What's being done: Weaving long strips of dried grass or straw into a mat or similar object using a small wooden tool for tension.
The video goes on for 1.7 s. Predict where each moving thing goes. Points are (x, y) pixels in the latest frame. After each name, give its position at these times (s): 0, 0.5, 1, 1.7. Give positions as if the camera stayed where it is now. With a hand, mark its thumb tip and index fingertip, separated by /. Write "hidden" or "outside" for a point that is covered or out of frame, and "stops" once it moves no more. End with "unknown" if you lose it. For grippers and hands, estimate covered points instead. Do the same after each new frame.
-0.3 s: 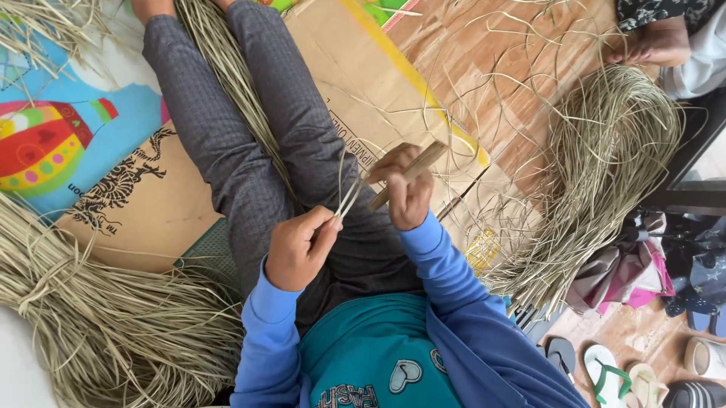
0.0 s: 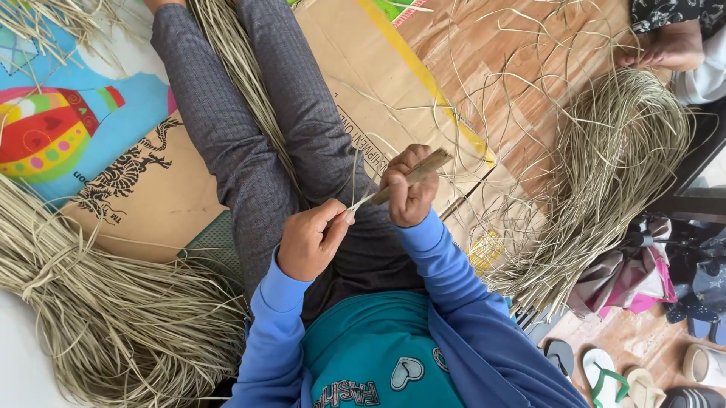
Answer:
small flat wooden stick: (411, 177) (387, 184) (352, 175) (419, 119)
few thin dried grass strips: (357, 205) (356, 208) (347, 200) (335, 232)
left hand: (350, 207)/(346, 225) (358, 210)/(351, 225) (344, 204)/(342, 208) (310, 269)/(312, 282)
right hand: (392, 175)/(378, 184) (373, 183)/(349, 188) (336, 184)/(360, 191) (409, 117)/(414, 143)

